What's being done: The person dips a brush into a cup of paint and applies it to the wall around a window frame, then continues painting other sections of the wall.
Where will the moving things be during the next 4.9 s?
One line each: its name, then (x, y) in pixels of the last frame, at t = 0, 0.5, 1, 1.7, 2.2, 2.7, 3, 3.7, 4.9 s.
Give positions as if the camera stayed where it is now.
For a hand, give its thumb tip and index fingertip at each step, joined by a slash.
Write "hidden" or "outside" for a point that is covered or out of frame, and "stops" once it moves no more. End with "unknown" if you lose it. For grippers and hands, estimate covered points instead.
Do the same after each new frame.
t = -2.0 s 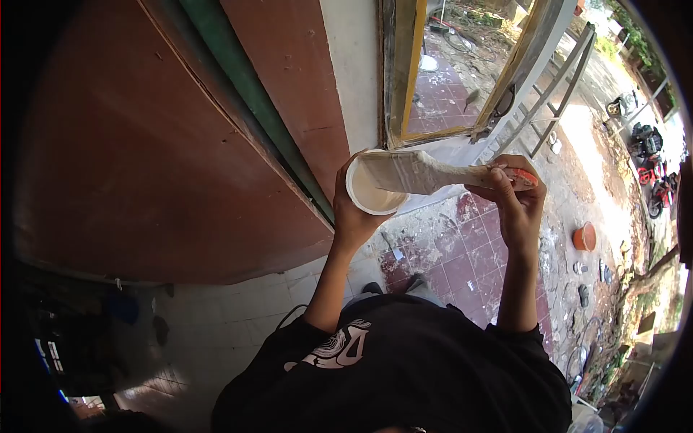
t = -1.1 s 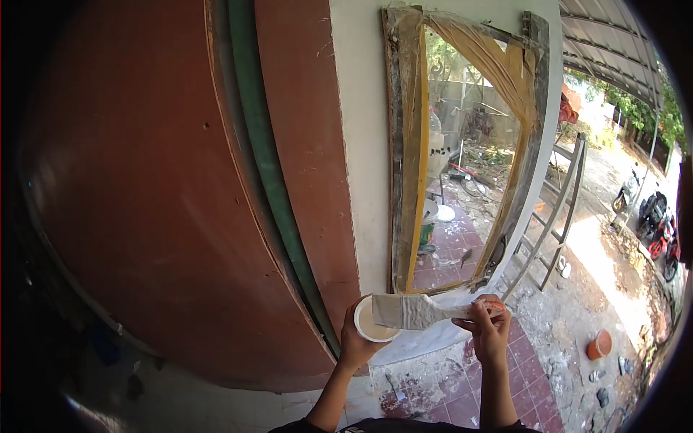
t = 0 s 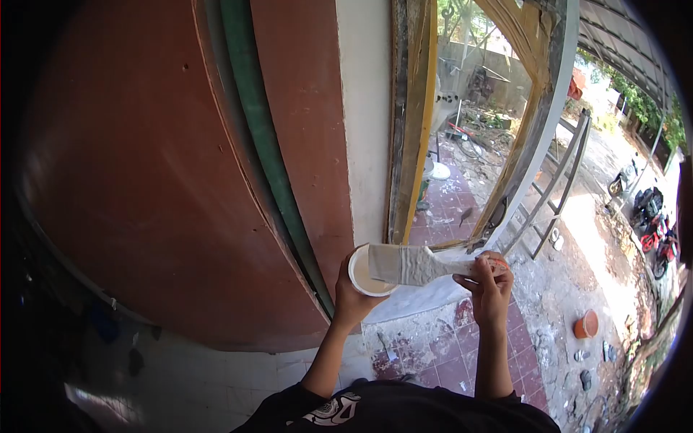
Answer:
white plastic paint cup: (374, 271) (376, 266) (367, 270) (356, 297) (343, 312) (350, 314) (350, 320) (346, 332) (338, 342)
wide paintbrush with orange handle tip: (431, 266) (431, 258) (421, 257) outside outside outside (376, 50) (393, 147) (384, 264)
left hand: (393, 288)/(369, 251) (397, 284)/(371, 247) (392, 288)/(367, 251) (375, 315)/(354, 277) (363, 328)/(345, 297) (368, 331)/(351, 299) (367, 339)/(350, 305) (365, 351)/(347, 316) (356, 360)/(340, 328)
right hand: (481, 260)/(478, 257) (480, 251)/(473, 249) (466, 253)/(458, 253) (488, 36)/(495, 21) (392, 24)/(392, 10) (408, 30)/(401, 23) (389, 101)/(390, 96) (407, 159)/(403, 155) (391, 294)/(390, 289)

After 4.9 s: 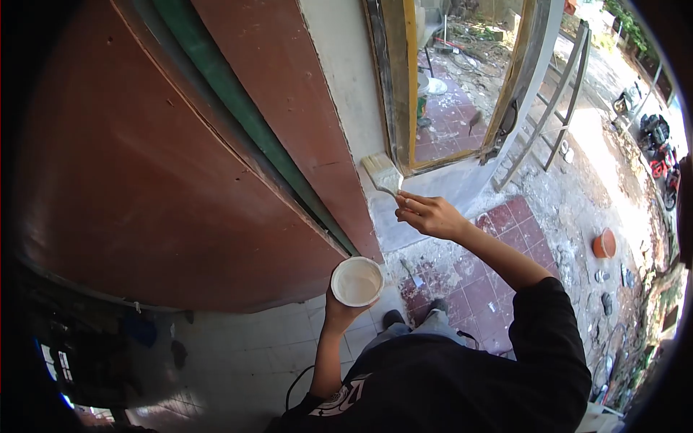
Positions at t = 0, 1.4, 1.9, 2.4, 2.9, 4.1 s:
white plastic paint cup: (356, 283) (352, 275) (337, 276) (336, 271) (338, 277) (342, 285)
wide paintbrush with orange handle tip: (391, 185) (414, 210) (368, 113) (366, 122) (378, 159) (375, 155)
left hand: (379, 300)/(356, 266) (372, 289)/(350, 260) (358, 292)/(336, 261) (356, 285)/(336, 259) (359, 291)/(339, 265) (362, 300)/(343, 273)
right hand: (405, 218)/(403, 213) (428, 248)/(418, 241) (378, 140)/(369, 144) (371, 144)/(366, 159) (384, 181)/(379, 195) (383, 158)/(374, 168)

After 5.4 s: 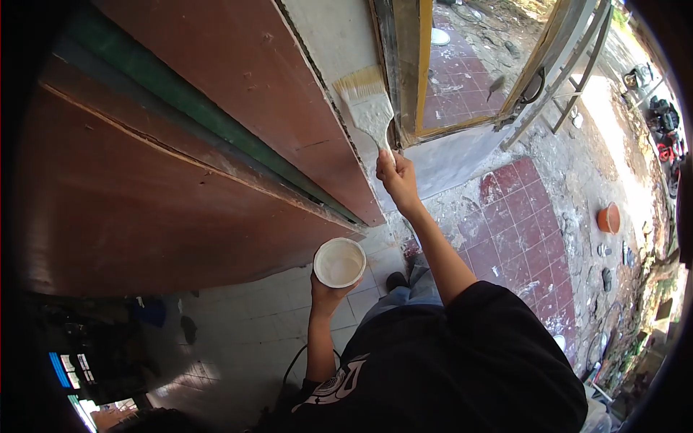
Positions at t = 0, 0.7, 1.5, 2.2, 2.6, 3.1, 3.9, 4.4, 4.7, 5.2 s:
white plastic paint cup: (339, 263) (349, 271) (350, 280) (351, 291) (355, 290) (352, 286) (348, 280) (347, 283) (339, 287) (347, 282)
wide paintbrush with orange handle tip: (376, 121) (392, 192) (379, 162) (382, 146) (390, 145) (373, 108) (386, 161) (384, 183) (381, 124) (396, 168)
left hand: (361, 279)/(340, 250) (369, 289)/(342, 252) (369, 297)/(345, 262) (374, 309)/(344, 270) (377, 308)/(347, 268) (372, 303)/(346, 266) (369, 298)/(342, 262) (368, 302)/(343, 267) (362, 303)/(331, 268) (370, 301)/(343, 264)
right hand: (382, 148)/(381, 170) (400, 210)/(399, 228) (376, 170)/(377, 183) (381, 165)/(378, 185) (401, 178)/(397, 205) (381, 136)/(381, 162) (390, 179)/(389, 197) (390, 182)/(388, 194) (374, 115)/(381, 112) (413, 194)/(401, 221)

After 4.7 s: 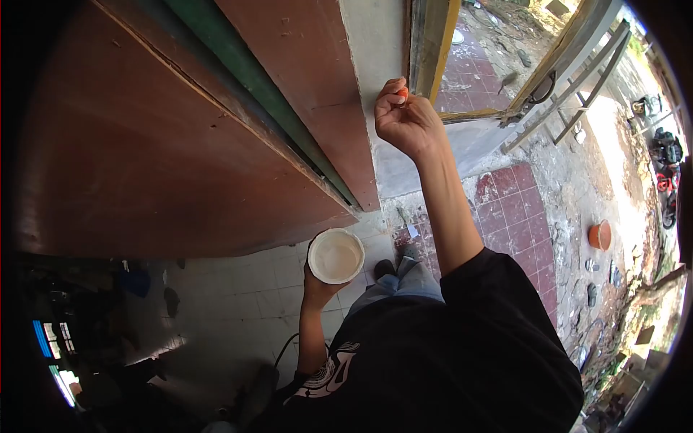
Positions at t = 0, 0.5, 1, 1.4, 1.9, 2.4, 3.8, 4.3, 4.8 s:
white plastic paint cup: (336, 257) (345, 251) (345, 257) (341, 257) (342, 256) (347, 263) (580, 218) (583, 179) (585, 154)
wide paintbrush with orange handle tip: (401, 93) (411, 136) (393, 82) (390, 117) (397, 176) (391, 147) (599, 215) (615, 187) (611, 165)
left hand: (358, 276)/(330, 236) (367, 273)/(343, 232) (366, 278)/(341, 239) (361, 278)/(336, 237) (361, 276)/(337, 239) (366, 284)/(345, 246) (578, 230)/(583, 200) (584, 195)/(585, 161) (590, 170)/(583, 138)
right hand: (394, 84)/(402, 81) (425, 164)/(409, 189) (406, 112)/(397, 136) (397, 138)/(391, 160) (403, 189)/(400, 209) (392, 153)/(383, 172) (605, 219)/(608, 218) (626, 196)/(625, 195) (623, 176)/(621, 175)

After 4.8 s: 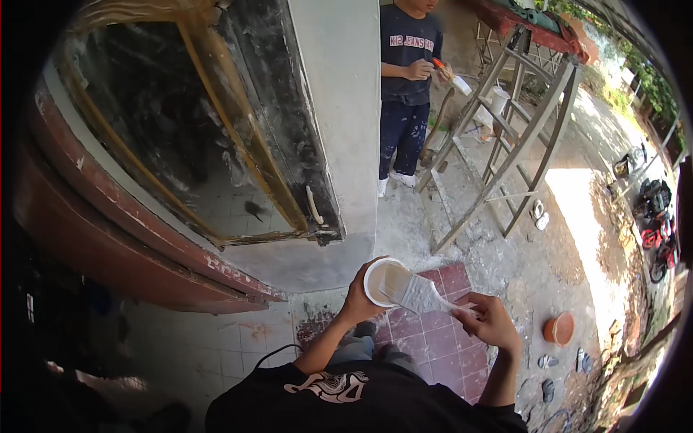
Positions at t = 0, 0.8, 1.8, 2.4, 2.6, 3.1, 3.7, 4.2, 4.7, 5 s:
white plastic paint cup: (387, 283) (324, 298) (276, 325) (279, 329) (282, 330) (279, 330) (277, 334) (276, 333) (281, 339) (271, 344)
wide paintbrush with orange handle tip: (429, 299) (377, 293) (359, 82) (370, 250) (372, 257) (350, 187) outside (363, 197) (372, 264) (363, 240)
left hand: (398, 303)/(385, 261) (349, 309)/(313, 280) (297, 338)/(271, 313) (299, 342)/(275, 316) (300, 344)/(276, 316) (298, 345)/(274, 318) (298, 348)/(272, 321) (297, 346)/(272, 319) (299, 355)/(276, 326) (290, 356)/(264, 331)
right hand: (456, 315)/(459, 311) (413, 313)/(411, 314) (377, 136)/(374, 139) (373, 267)/(374, 271) (375, 267)/(378, 271) (365, 215)/(364, 219) (381, 37)/(376, 50) (367, 224)/(370, 227) (374, 274)/(378, 278) (365, 252)/(367, 258)

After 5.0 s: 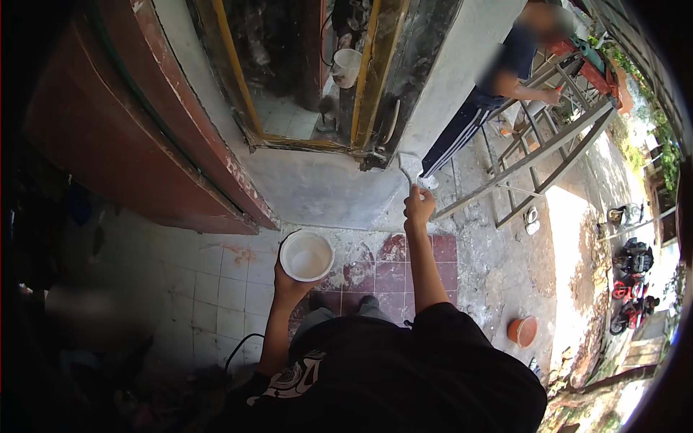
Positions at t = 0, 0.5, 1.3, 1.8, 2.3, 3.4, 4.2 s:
white plastic paint cup: (306, 257) (312, 252) (307, 240) (317, 225) (316, 216) (318, 215) (295, 214)
wide paintbrush with orange handle tip: (413, 173) (450, 145) hidden hidden hidden hidden hidden
left hand: (324, 273)/(302, 239) (329, 273)/(310, 239) (329, 260)/(304, 222) (340, 248)/(317, 205) (338, 240)/(313, 197) (339, 240)/(317, 195) (319, 234)/(292, 196)
right hand: (412, 185)/(410, 191) (461, 173)/(457, 181) unknown

